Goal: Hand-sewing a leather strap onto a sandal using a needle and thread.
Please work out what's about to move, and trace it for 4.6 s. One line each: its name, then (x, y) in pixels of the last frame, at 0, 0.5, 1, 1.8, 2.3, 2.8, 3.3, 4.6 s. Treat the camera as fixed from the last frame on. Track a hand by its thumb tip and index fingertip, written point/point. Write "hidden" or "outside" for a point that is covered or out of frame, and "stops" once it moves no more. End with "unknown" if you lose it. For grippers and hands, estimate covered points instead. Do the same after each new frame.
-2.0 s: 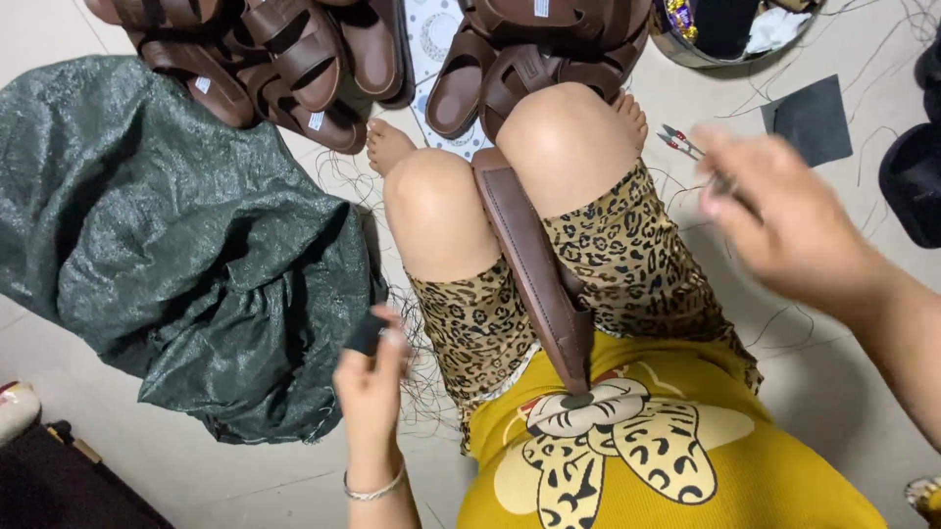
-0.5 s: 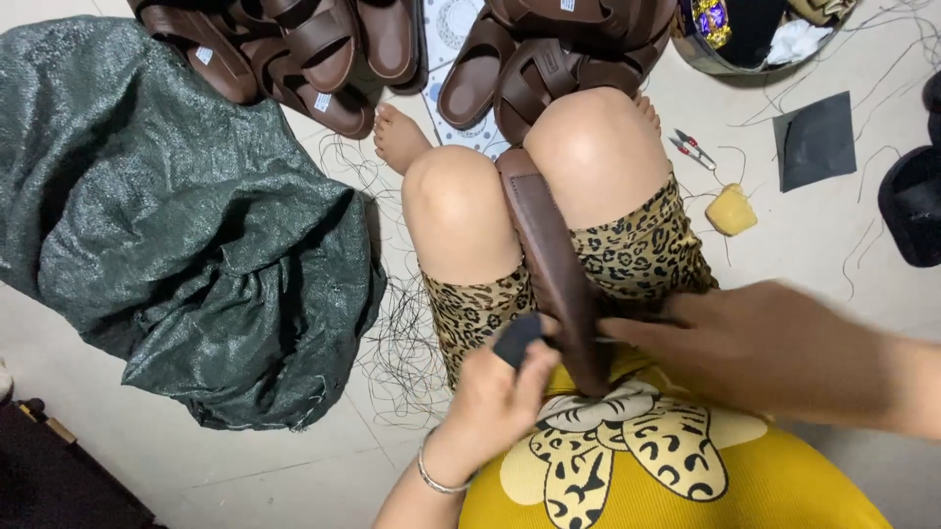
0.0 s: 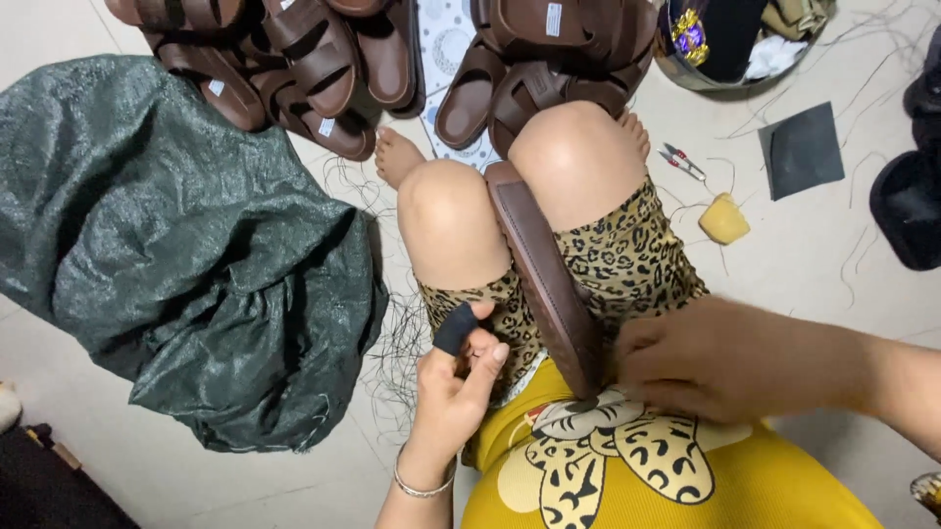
sewing awl with hooked needle: hidden hidden hidden (611, 310) (597, 318) (582, 325) (658, 296) (708, 266)
dark sewing thread: hidden (585, 323) (571, 330) (487, 270) (486, 272) (528, 335) (581, 316) (575, 311)
left hand: (503, 348)/(494, 310) (400, 335)/(385, 308) (552, 373)/(520, 372) (539, 352)/(506, 283) (564, 353)/(527, 278) (527, 351)/(522, 330) (361, 323)/(358, 310) (458, 331)/(447, 300)
right hand: (644, 386)/(632, 373) (748, 188)/(748, 156) (619, 353)/(608, 345) (640, 341)/(578, 308) (596, 328)/(590, 312) (586, 334)/(565, 300) (631, 330)/(637, 329) (662, 312)/(657, 305)

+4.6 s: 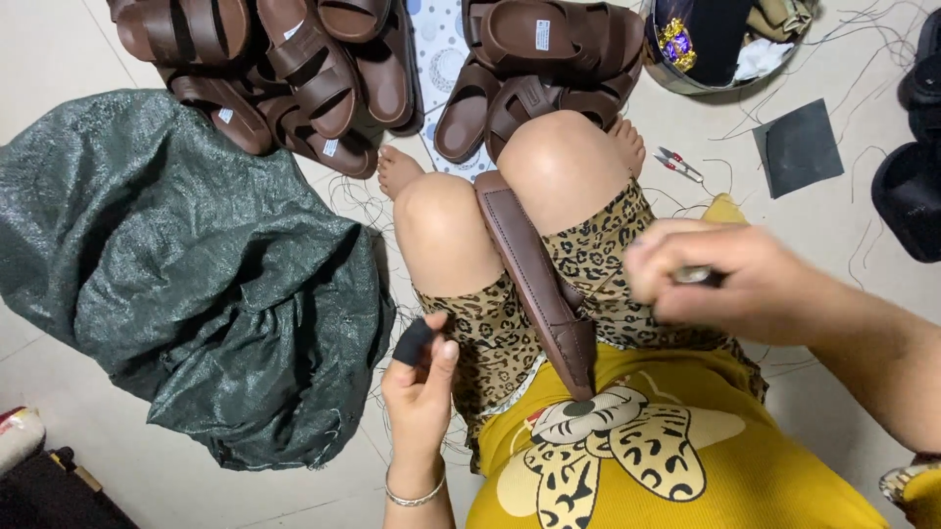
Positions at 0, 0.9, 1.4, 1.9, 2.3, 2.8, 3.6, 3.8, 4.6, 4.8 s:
sewing awl with hooked needle: (691, 275) (652, 360) (644, 328) (636, 301) hidden hidden (604, 320) (620, 315) (692, 293) (658, 318)
left hand: (457, 347)/(445, 318) (518, 358)/(512, 330) (438, 341)/(432, 357) (566, 413)/(541, 415) (555, 387)/(528, 412) (408, 353)/(383, 324) (564, 365)/(511, 278) (563, 366)/(491, 283) (505, 356)/(474, 311) (571, 380)/(513, 299)
right hand: (649, 321)/(645, 314) (624, 379)/(648, 376) (678, 215)/(676, 215) (620, 317)/(595, 275) (590, 319)/(617, 351) (656, 293)/(612, 272) (635, 363)/(577, 320) (595, 362)/(574, 324) (694, 326)/(648, 300) (633, 356)/(655, 365)

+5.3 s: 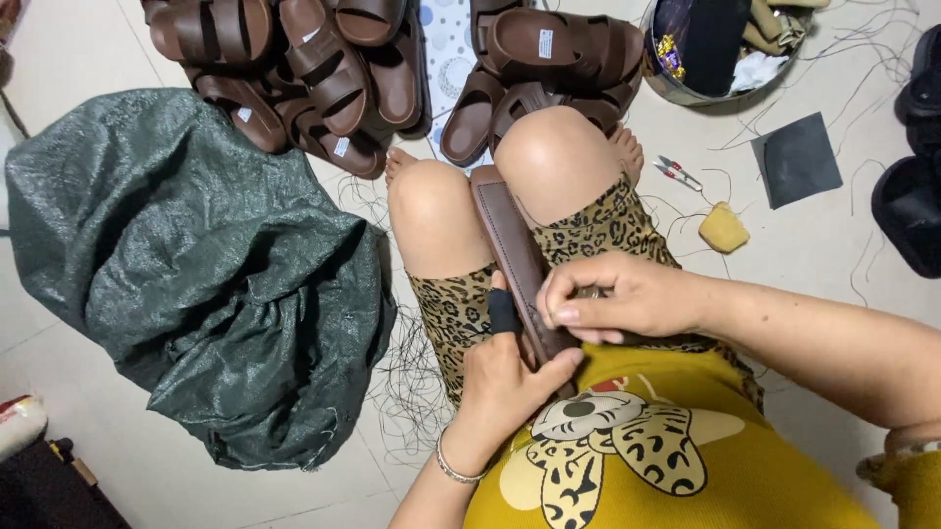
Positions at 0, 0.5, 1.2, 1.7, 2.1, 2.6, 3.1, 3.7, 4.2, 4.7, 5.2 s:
brown sandal: (520, 272) (511, 266) (534, 282) (535, 284) (537, 291) (537, 291) (535, 284) (526, 279) (529, 280) (546, 283) (540, 273)
sewing awl with hooked needle: (588, 294) hidden hidden hidden hidden (706, 206) (608, 322) (596, 321) (568, 326) (595, 331) (650, 318)
dark sewing thread: (548, 323) (557, 326) (568, 331) (574, 333) (607, 287) (673, 197) hidden hidden hidden (549, 335) (587, 321)
left hand: (573, 354)/(525, 341) (552, 346)/(490, 284) (576, 364)/(506, 298) (562, 376)/(513, 321) (493, 299)/(501, 274) (360, 266)/(369, 276) (551, 378)/(501, 270) (558, 368)/(497, 270) (548, 351)/(498, 281) (538, 361)/(537, 340) (437, 320)/(425, 299)
right hand: (565, 319)/(568, 327) (553, 299)/(557, 299) (604, 333)/(593, 328) (812, 108)/(816, 97) (622, 376)/(617, 360) (668, 225)/(661, 209) (621, 361)/(569, 327) (626, 350)/(567, 318) (560, 332)/(570, 322) (618, 345)/(577, 305) (621, 348)/(649, 363)

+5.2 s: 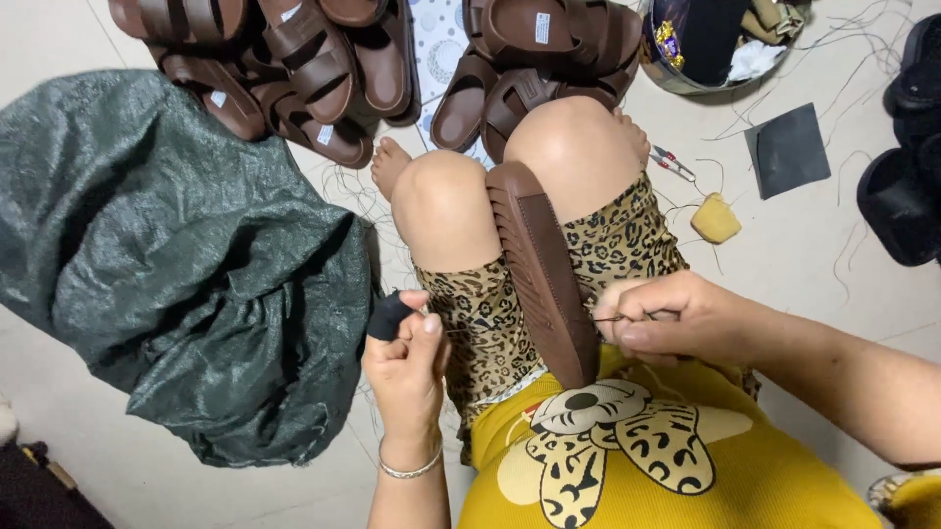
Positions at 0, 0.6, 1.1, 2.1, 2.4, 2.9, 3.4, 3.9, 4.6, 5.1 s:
sewing awl with hooked needle: (651, 316) (679, 299) (669, 333) (719, 245) hidden hidden hidden (612, 309) (586, 317) (688, 294)
dark sewing thread: (588, 320) (577, 314) (585, 325) (567, 317) hidden hidden hidden hidden (529, 335) (599, 306)
left hand: (432, 323)/(418, 301) (409, 311)/(399, 289) (433, 310)/(427, 287) (330, 313)/(332, 311) (416, 320)/(422, 301) (538, 345)/(511, 364) (409, 328)/(397, 304) (558, 361)/(506, 260) (507, 371)/(515, 355) (482, 330)/(459, 291)
right hand: (622, 347)/(651, 362) (634, 326)/(653, 342) (642, 346)/(657, 360) (701, 222)/(694, 231) (746, 188)/(751, 159) (599, 355)/(592, 359) (706, 231)/(680, 171) (631, 368)/(576, 312) (588, 332)/(567, 298) (685, 342)/(643, 306)

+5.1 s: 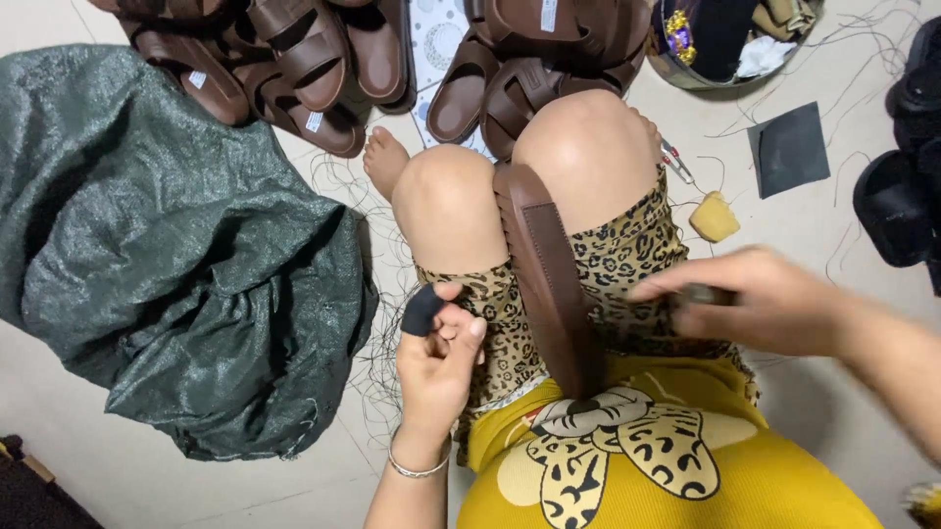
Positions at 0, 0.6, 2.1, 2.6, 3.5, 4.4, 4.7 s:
sewing awl with hooked needle: (694, 295) (628, 338) (735, 182) (618, 301) (593, 306) (561, 307) (574, 310)
dark sewing thread: (603, 306) (597, 334) hidden hidden hidden hidden (526, 317)
left hand: (482, 328)/(458, 288) (470, 327)/(463, 299) (417, 336)/(423, 322) (555, 352)/(507, 247) (565, 350)/(496, 246) (557, 341)/(495, 261) (500, 353)/(510, 342)
right hand: (689, 345)/(647, 307) (643, 344)/(642, 324) (704, 204)/(694, 147) (634, 352)/(576, 305) (586, 320)/(561, 284) (565, 321)/(548, 278) (583, 324)/(564, 282)

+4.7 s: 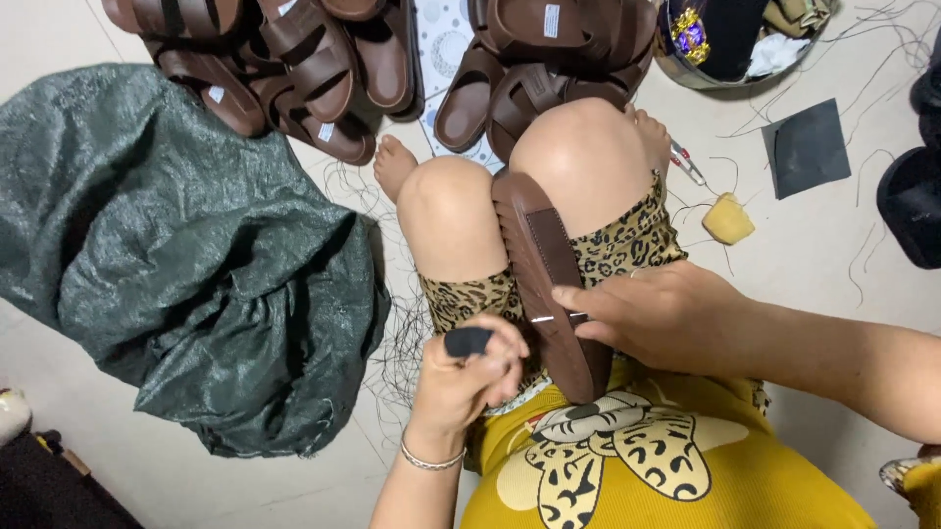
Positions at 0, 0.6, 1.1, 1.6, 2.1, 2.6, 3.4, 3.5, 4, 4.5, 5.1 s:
sewing awl with hooked needle: (578, 316) (646, 312) (641, 312) (698, 238) (749, 172) (641, 322) (621, 297) (621, 299) (623, 301) (569, 296) (719, 274)
dark sewing thread: (529, 323) (591, 309) (564, 302) (542, 296) (561, 285) (551, 323) hidden hidden hidden hidden (637, 286)
left hand: (504, 358)/(514, 347) (480, 315)/(461, 282) (505, 321)/(498, 296) (476, 314)/(471, 293) (433, 310)/(430, 326) (541, 333)/(506, 342) (536, 345)/(490, 252) (553, 359)/(507, 249) (560, 354)/(511, 242) (548, 328)/(507, 259) (507, 326)/(505, 305)
right hand: (587, 329)/(567, 289) (622, 345)/(614, 341) (600, 339)/(613, 349) (579, 287)/(578, 280) (726, 177)/(727, 136) (596, 331)/(582, 347) (633, 331)/(579, 310) (632, 329)/(578, 308) (646, 337)/(581, 295) (580, 305)/(565, 292) (731, 305)/(669, 261)

